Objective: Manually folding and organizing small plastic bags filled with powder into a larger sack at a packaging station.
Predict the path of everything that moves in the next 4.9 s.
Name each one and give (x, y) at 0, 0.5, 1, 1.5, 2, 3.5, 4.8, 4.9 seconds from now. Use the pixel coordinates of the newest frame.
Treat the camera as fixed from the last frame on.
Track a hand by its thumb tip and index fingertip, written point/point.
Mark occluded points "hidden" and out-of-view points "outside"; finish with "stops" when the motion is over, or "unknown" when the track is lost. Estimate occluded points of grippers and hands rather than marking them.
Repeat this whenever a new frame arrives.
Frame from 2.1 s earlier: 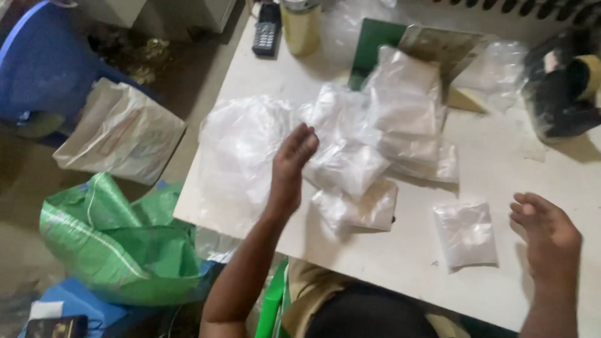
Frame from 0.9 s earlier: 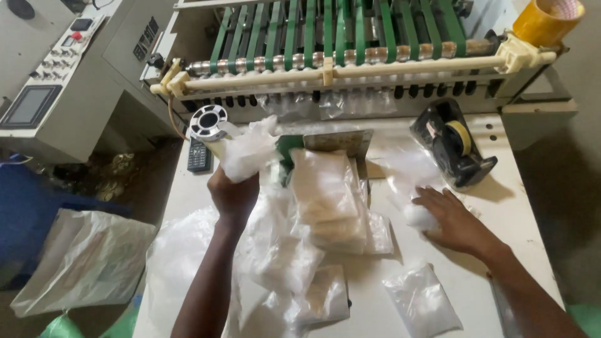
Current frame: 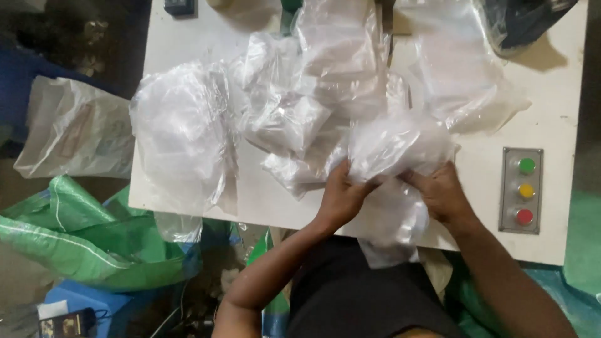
stack of clear plastic bags: (396, 174) (376, 254) (359, 279) (384, 214) (388, 225) (454, 182) (382, 176) (386, 182)
small clear plastic wrapper: (178, 225) (178, 225) (178, 225) (178, 225) (178, 225) (370, 188) (357, 165) (358, 172)
left hand: (386, 179)/(372, 156) (335, 247)/(341, 273) (369, 257)/(369, 227) (351, 222)/(351, 206) (271, 212)/(267, 198) (348, 184)/(345, 176) (390, 199)/(387, 196) (391, 206)/(391, 204)
right hand: (393, 167)/(398, 152) (436, 263)/(428, 208) (394, 311)/(343, 277) (405, 224)/(409, 223) (391, 228)/(389, 192) (457, 205)/(466, 177) (386, 197)/(394, 182) (390, 194)/(392, 185)

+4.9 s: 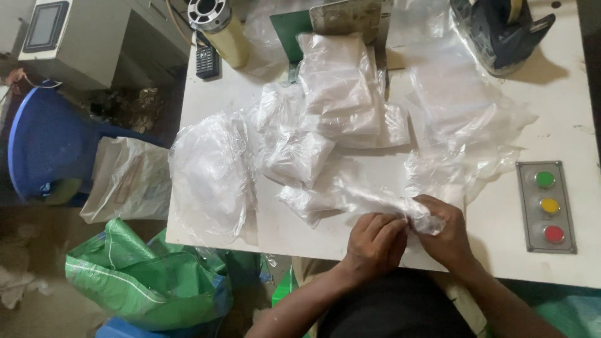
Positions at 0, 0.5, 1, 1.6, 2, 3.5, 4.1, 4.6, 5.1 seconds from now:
stack of clear plastic bags: (394, 202) (378, 210) (385, 198) (378, 218) (367, 208) (381, 250) (354, 214) (362, 194) (395, 216)
small clear plastic wrapper: (371, 195) (362, 205) (381, 196) (378, 219) (367, 208) (381, 250) (354, 214) (362, 194) (394, 215)
left hand: (403, 226)/(403, 223) (409, 237)/(412, 230) (412, 250)/(416, 245) (393, 232)/(388, 200) (376, 232)/(375, 208) (378, 227)/(370, 221) (346, 221)/(346, 219) (374, 211)/(369, 207) (386, 209)/(386, 210)
right hand: (406, 215)/(407, 206) (410, 230)/(409, 215) (417, 225)/(408, 223) (451, 183)/(441, 176) (367, 201)/(363, 170) (382, 229)/(393, 231) outside/(545, 10) (533, 74)/(539, 79) (394, 216)/(404, 190)

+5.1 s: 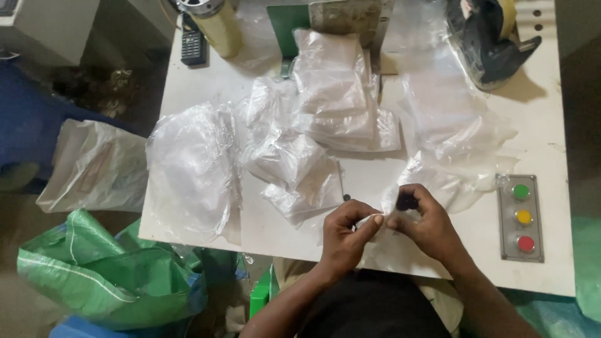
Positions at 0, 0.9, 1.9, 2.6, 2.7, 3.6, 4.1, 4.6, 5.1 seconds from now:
stack of clear plastic bags: (385, 221) (309, 119) stops
stack of clear plastic bags: (449, 111) (449, 111) (439, 121) (426, 146) (398, 178) (372, 249) (359, 215) (361, 225) (386, 225)
left hand: (379, 214)/(378, 215) (343, 238)/(344, 234) (347, 241)/(360, 235) (342, 210)/(348, 205) (347, 204)/(353, 200) (359, 239)/(360, 241) (335, 221)/(332, 203) (351, 230)/(347, 218) (244, 212)/(235, 204)
right hand: (384, 220)/(393, 196) (417, 136)/(422, 111) (447, 105)/(478, 87) (434, 173)/(431, 142) (411, 202)/(405, 174) (379, 250)/(371, 239) (360, 253)/(353, 222) (361, 239)/(362, 223) (383, 226)/(388, 207)

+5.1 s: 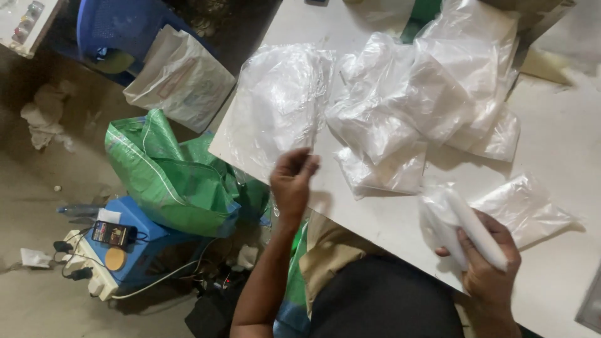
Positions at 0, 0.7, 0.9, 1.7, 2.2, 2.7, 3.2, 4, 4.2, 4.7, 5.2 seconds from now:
stack of clear plastic bags: (460, 230) (475, 236) (493, 236) (452, 233) (454, 211) (437, 211) (414, 225) (446, 245) (427, 254) (425, 253) (417, 260)
small clear plastic wrapper: hidden (231, 158) (204, 164) (456, 207) (471, 197) (453, 208) (429, 223) (462, 243) (441, 252) (437, 251) (428, 258)
left hand: (319, 161)/(312, 150) (236, 172)/(241, 178) (221, 177)/(222, 179) (450, 205)/(460, 196) (495, 229)/(497, 227) (489, 266)/(493, 264) (454, 239)/(468, 209) (456, 250)/(452, 248) (435, 214)/(435, 213) (434, 218)/(431, 217) (431, 233)/(427, 232)
right hand: (457, 230)/(470, 213) (474, 237)/(487, 223) (497, 238)/(512, 229) (476, 246)/(476, 229) (481, 231)/(486, 225) (473, 233)/(469, 247) (511, 242)/(491, 225) (495, 257)/(507, 219) (439, 263)/(446, 245) (452, 222)/(451, 219) (442, 241)/(447, 249)

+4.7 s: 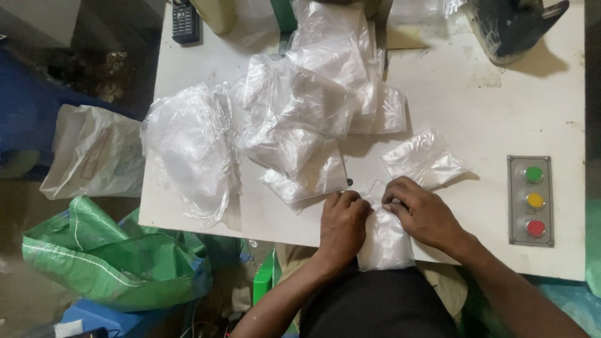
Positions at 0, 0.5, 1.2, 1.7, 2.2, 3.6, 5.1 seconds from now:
stack of clear plastic bags: (383, 237) (379, 245) (328, 209) (330, 196) (385, 201) (310, 108) (310, 108)
stack of clear plastic bags: hidden outside outside outside outside outside (390, 211)
stack of clear plastic bags: hidden outside outside outside outside outside (460, 105)
small clear plastic wrapper: (383, 237) (379, 246) (330, 211) (331, 197) (384, 203) hidden hidden
left hand: (370, 208)/(367, 207) (373, 223)/(370, 222) (322, 217)/(320, 219) (333, 212)/(330, 210) (382, 217)/(381, 220) outside (360, 168)/(364, 159)
right hand: (386, 206)/(384, 203) (384, 226)/(393, 230) outside/(541, 11) (536, 70)/(539, 78) (384, 215)/(394, 206) outside (401, 204)/(399, 187)

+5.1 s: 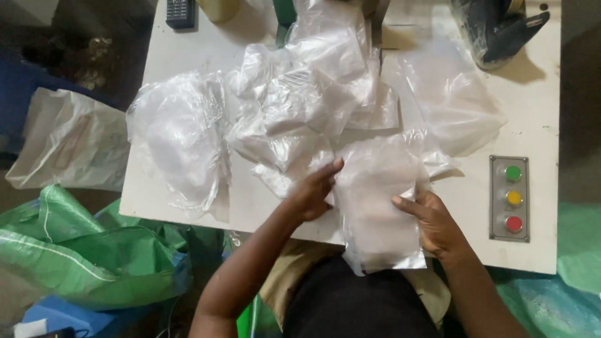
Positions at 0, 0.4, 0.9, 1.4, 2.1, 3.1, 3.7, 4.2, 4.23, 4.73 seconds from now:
stack of clear plastic bags: (380, 202) (404, 239) (367, 275) (359, 297) (379, 217) (396, 219) (411, 225) (409, 235) (392, 233) (382, 219)
small clear plastic wrapper: hidden hidden hidden hidden hidden (203, 166) (380, 201) (391, 200) (398, 196) (369, 209)
left hand: (352, 160)/(355, 153) (369, 231)/(368, 213) (342, 273)/(350, 263) (387, 290)/(401, 264) (370, 214)/(369, 197) (224, 180)/(230, 181) (364, 203)/(364, 193) (373, 206)/(361, 207) (375, 209)/(363, 207) (369, 204)/(372, 176)
right hand: (390, 197)/(388, 181) (395, 239)/(399, 226) (406, 327)/(363, 277) (409, 328)/(354, 287) (384, 232)/(387, 212) (407, 217)/(406, 199) (406, 259)/(408, 219) (420, 251)/(417, 221) (405, 252)/(401, 219) (390, 237)/(387, 209)

